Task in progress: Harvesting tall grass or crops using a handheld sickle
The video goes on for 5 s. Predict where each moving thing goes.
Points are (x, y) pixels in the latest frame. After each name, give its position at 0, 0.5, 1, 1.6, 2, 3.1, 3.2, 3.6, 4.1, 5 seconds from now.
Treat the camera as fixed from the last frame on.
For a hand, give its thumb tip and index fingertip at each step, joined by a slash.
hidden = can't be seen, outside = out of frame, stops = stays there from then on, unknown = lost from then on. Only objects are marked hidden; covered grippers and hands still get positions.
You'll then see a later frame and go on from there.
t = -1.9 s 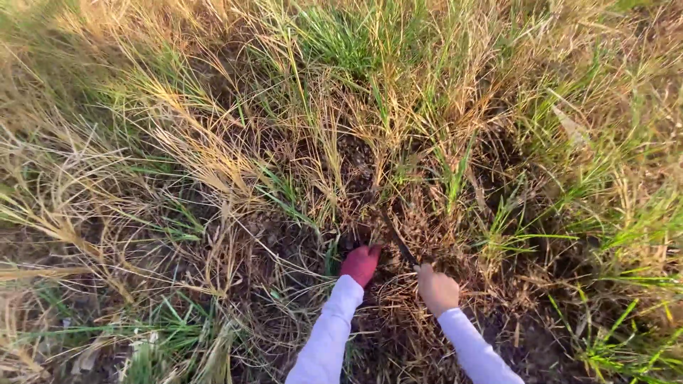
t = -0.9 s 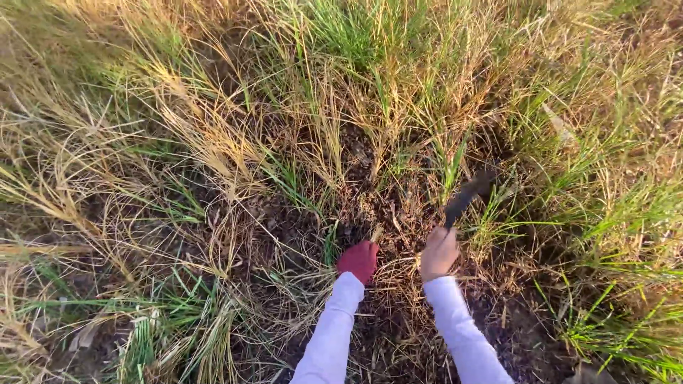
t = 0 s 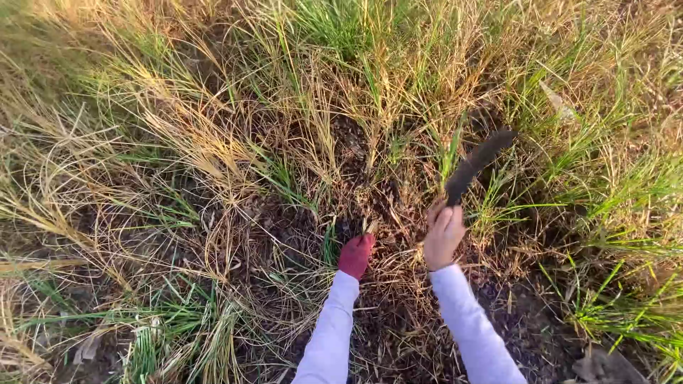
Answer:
curved metal sickle: (471, 169) (396, 212) (435, 185) (393, 232) (389, 243) (392, 288) (390, 288) (404, 278) (419, 288) (371, 313)
bunch of green and dry grass: (344, 247) (343, 244) (343, 248) (346, 249) (316, 255) (295, 294) (256, 314) (163, 364) (202, 350) (202, 350)
small clump of dry grass: hidden hidden hidden hidden hidden hidden hidden hidden (333, 307) (318, 324)
left hand: (371, 232)/(375, 241) (372, 229)/(371, 240) (374, 236)/(370, 236) (372, 250)/(375, 235) (319, 246)/(320, 252) (313, 301)/(316, 294) (276, 315)/(277, 313) (241, 334)/(215, 324) (343, 348)/(342, 324) (301, 332)/(308, 329)
right hand: (449, 206)/(435, 209) (405, 225)/(401, 235) (441, 228)/(427, 230) (413, 264)/(414, 266) (402, 263)/(412, 270) (409, 318)/(405, 329) (407, 317)/(402, 328) (415, 308)/(404, 316) (433, 320)/(421, 328) (397, 353)/(395, 358)

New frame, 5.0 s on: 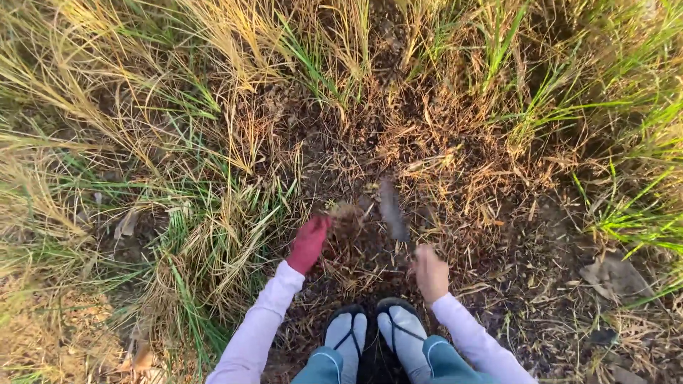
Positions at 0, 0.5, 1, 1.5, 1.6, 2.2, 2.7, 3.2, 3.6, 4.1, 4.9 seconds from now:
curved metal sickle: (394, 215) (439, 224) (495, 283) (520, 226) (494, 233) (537, 270) (594, 320) (603, 297) (624, 262) (674, 219) (660, 227)
small tuft of green grass: hidden hidden (620, 216) (620, 216) (620, 216) (620, 216) (620, 216) (613, 200) (581, 245) (577, 245) (509, 223)
left hand: (329, 224)/(335, 223) (368, 219)/(338, 178) (441, 245)/(435, 240) (435, 216)/(430, 220) (449, 212)/(442, 219) (437, 205)/(426, 181) (503, 268)/(499, 264) (585, 213)/(598, 207) (588, 244)/(557, 248) (585, 247)/(562, 254) (516, 222)/(506, 229)
right hand: (417, 251)/(414, 256) (446, 257)/(441, 262) (499, 325)/(493, 325) (515, 267)/(505, 266) (486, 271)/(489, 271) (526, 304)/(521, 305) (582, 345)/(572, 350) (602, 322)/(592, 330) (625, 290)/(627, 288) (651, 268)/(651, 267) (644, 271)/(644, 270)

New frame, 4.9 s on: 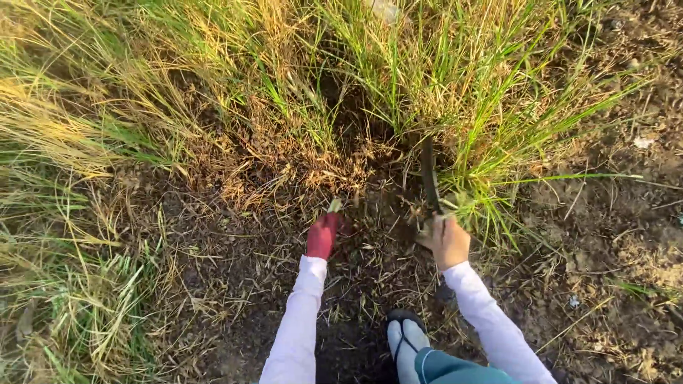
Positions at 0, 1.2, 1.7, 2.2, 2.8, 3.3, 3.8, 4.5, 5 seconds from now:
curved metal sickle: (430, 179) (478, 269) (472, 261) (480, 232) (618, 179) (515, 203) (511, 204) (572, 210) (474, 222)
small tuft of green grass: (331, 213) (332, 238) stops
bunch of long green grass: (475, 181) (464, 171) (445, 154) (414, 185) (426, 198) (426, 199) (427, 209) stops
left hand: (333, 211)/(337, 219) (456, 195)/(452, 191) (457, 166)/(466, 160) (457, 198)/(447, 200) (452, 202)/(443, 190) (450, 205)/(442, 189) (453, 210)/(445, 185) (454, 221)/(454, 192) (452, 216)/(452, 204)
right hand: (430, 219)/(436, 219) (473, 304)/(462, 300) (471, 298)/(461, 294) (484, 265)/(476, 265) (562, 210)/(546, 212) (517, 235)/(516, 232) (498, 232)/(498, 243) (529, 226)/(522, 229) (494, 236)/(500, 243)

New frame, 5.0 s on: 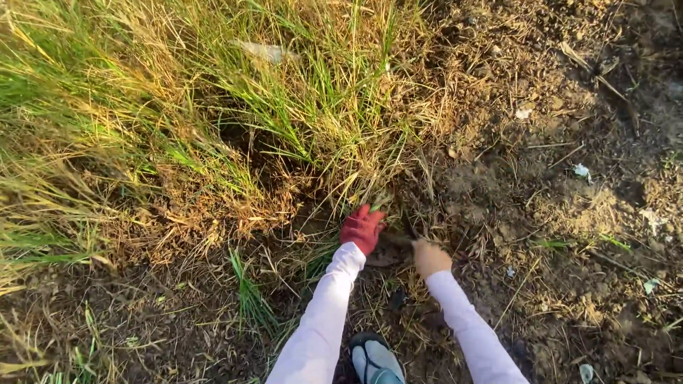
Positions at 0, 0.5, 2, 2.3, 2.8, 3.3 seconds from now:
curved metal sickle: (406, 227) (440, 200) (456, 211) (448, 225) (416, 219) (413, 260)
bunch of long green grass: (357, 226) (359, 225) (363, 221) (353, 221) (348, 225) (307, 229)
left hand: (385, 228)/(381, 216) (387, 230)/(389, 214) (374, 209)/(369, 208) (333, 192)/(340, 199) (354, 186)/(320, 204) (373, 207)/(382, 194)
right hand: (425, 235)/(434, 240) (436, 235)/(425, 238) (438, 244)/(441, 252) (444, 254)/(439, 266) (418, 252)/(412, 257) (428, 289)/(421, 294)

